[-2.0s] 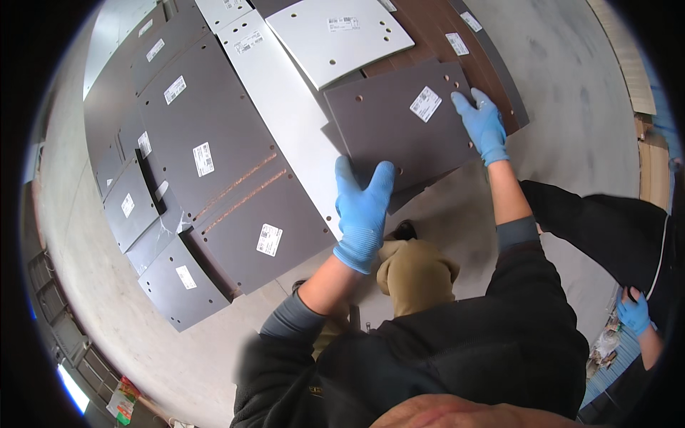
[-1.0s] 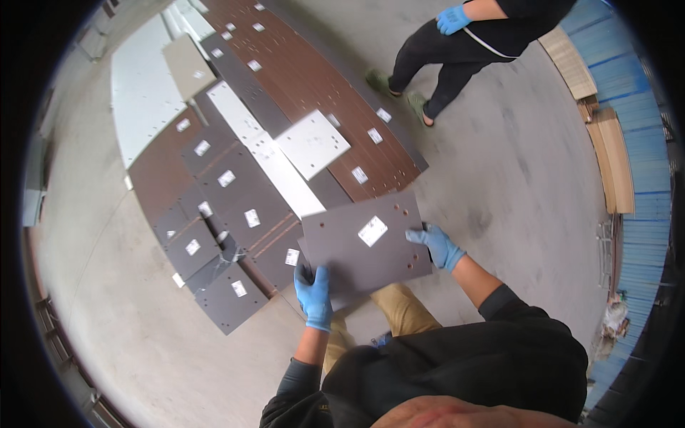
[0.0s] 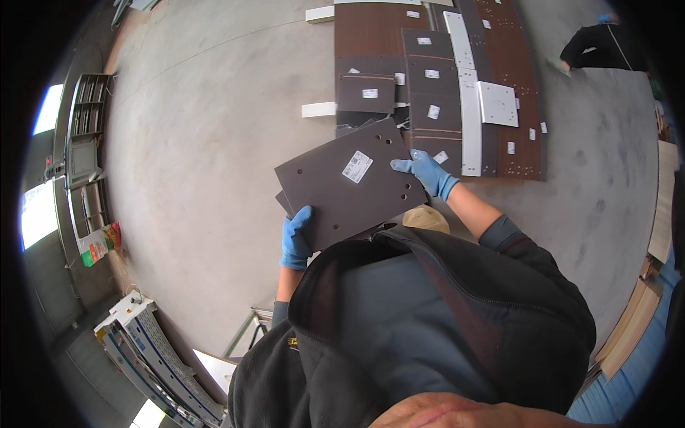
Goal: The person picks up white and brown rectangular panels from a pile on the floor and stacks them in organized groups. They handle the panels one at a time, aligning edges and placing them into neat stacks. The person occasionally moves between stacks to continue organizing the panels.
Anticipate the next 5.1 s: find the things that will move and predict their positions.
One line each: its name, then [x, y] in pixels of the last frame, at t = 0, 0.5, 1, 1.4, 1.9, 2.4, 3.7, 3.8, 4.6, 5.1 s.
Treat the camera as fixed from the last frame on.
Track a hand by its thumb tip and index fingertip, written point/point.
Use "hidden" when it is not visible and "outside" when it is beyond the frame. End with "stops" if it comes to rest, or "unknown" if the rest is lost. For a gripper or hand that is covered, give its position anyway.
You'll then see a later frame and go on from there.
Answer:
dark brown drilled panel with label: [349, 184] [216, 179] [219, 97] [231, 30] outside outside [358, 7] [356, 13] [362, 16] [362, 16]
dark brown drilled panel with label: [349, 195] [218, 186] [218, 105] [229, 39] outside outside [350, 9] [349, 13] [355, 16] [355, 16]
small dark brown grooved panel: [366, 93] [366, 93] [366, 93] [366, 93] [366, 93] [366, 93] [362, 103] [360, 109] [358, 108] [368, 89]
left hand: [307, 210]/[313, 196] [190, 203]/[201, 192] [186, 107]/[201, 105] [198, 39]/[214, 39] outside outside outside outside/[352, 4] [358, 43]/[364, 44] [356, 81]/[361, 79]
right hand: [392, 162]/[388, 159] [256, 166]/[264, 163] [261, 101]/[268, 102] [270, 44]/[276, 49] [309, 35]/[314, 44] [347, 87]/[353, 108] [349, 100]/[351, 122] [350, 107]/[352, 131] [352, 109]/[358, 134] [355, 104]/[359, 120]

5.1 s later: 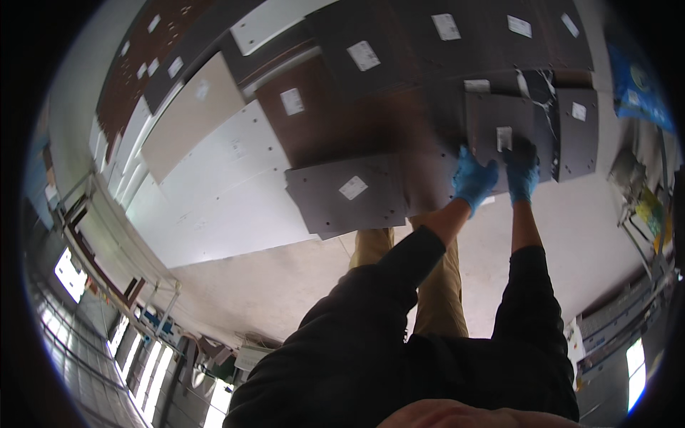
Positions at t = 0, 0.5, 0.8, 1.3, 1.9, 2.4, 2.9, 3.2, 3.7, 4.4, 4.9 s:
small dark brown grooved panel: [500, 139] [494, 152] [368, 108] [291, 79] [293, 77] [295, 78] [293, 76] [282, 80] [290, 78] stops
squarish dark brown drilled panel: [578, 132] [578, 132] [578, 132] [578, 132] [578, 132] [578, 132] [578, 132] [578, 132] [573, 131] [562, 131] [541, 140]
left hand: [491, 161]/[463, 145] [475, 169]/[461, 154] [350, 133]/[337, 129] [287, 99]/[277, 100] [283, 96]/[270, 98] [280, 87]/[261, 98] [277, 85]/[258, 97] [270, 86]/[254, 97] [413, 116]/[387, 90] [541, 149]/[532, 137] [538, 163]/[530, 161]
right hand: [506, 148]/[525, 137] [518, 164]/[524, 161] [403, 121]/[412, 106] [322, 101]/[325, 74] [310, 132]/[304, 109] [301, 131]/[296, 116] [306, 131]/[298, 117] [454, 113]/[471, 93] [545, 146]/[564, 141] [572, 137]/[580, 139] [571, 143]/[565, 147]

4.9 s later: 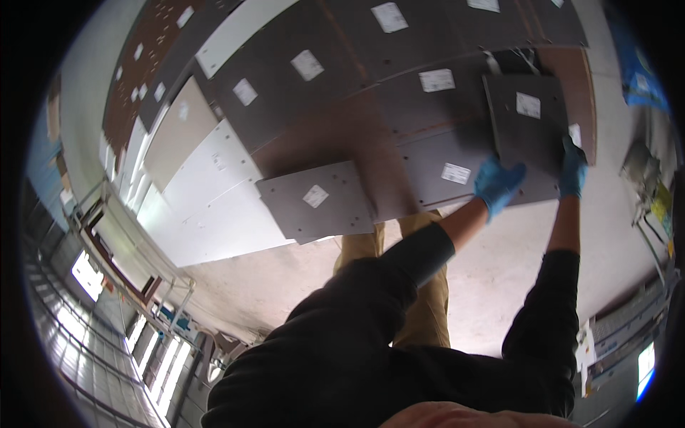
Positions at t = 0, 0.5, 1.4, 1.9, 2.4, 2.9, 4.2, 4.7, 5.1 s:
dark brown drilled panel with label: [315, 200] [315, 200] [315, 200] [315, 200] [315, 200] [315, 200] [304, 208] [199, 177] [182, 152]
squarish dark brown drilled panel: [529, 134] [395, 116] [207, 114] [199, 117] [197, 116] [196, 116] [193, 121] stops
left hand: [522, 161]/[514, 159] [342, 136]/[349, 131] [186, 136]/[203, 137] [221, 119]/[194, 124] unknown
right hand: [568, 135]/[563, 140] [462, 129]/[469, 117] [321, 134]/[330, 107] [321, 134]/[332, 109] [321, 133]/[332, 110] [322, 133]/[332, 110] [323, 181]/[339, 154] [244, 105]/[249, 75] [254, 111]/[257, 81]

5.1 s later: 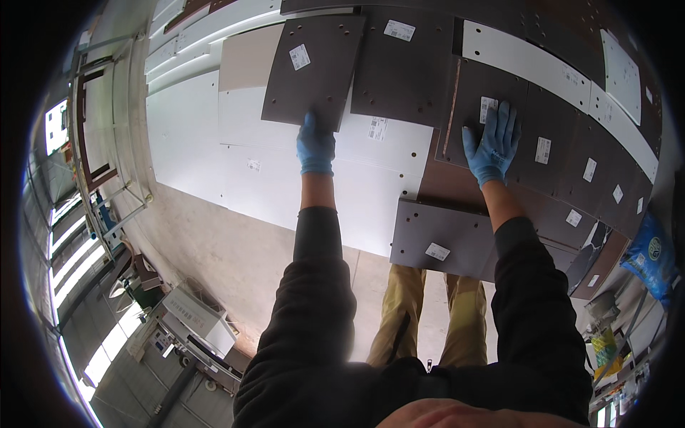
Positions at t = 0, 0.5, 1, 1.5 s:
dark brown drilled panel with label: [312, 71] [310, 61] [319, 58] [320, 68]
left hand: [318, 115]/[313, 109] [306, 106]/[321, 104] [323, 105]/[328, 114] [389, 241]/[374, 242]

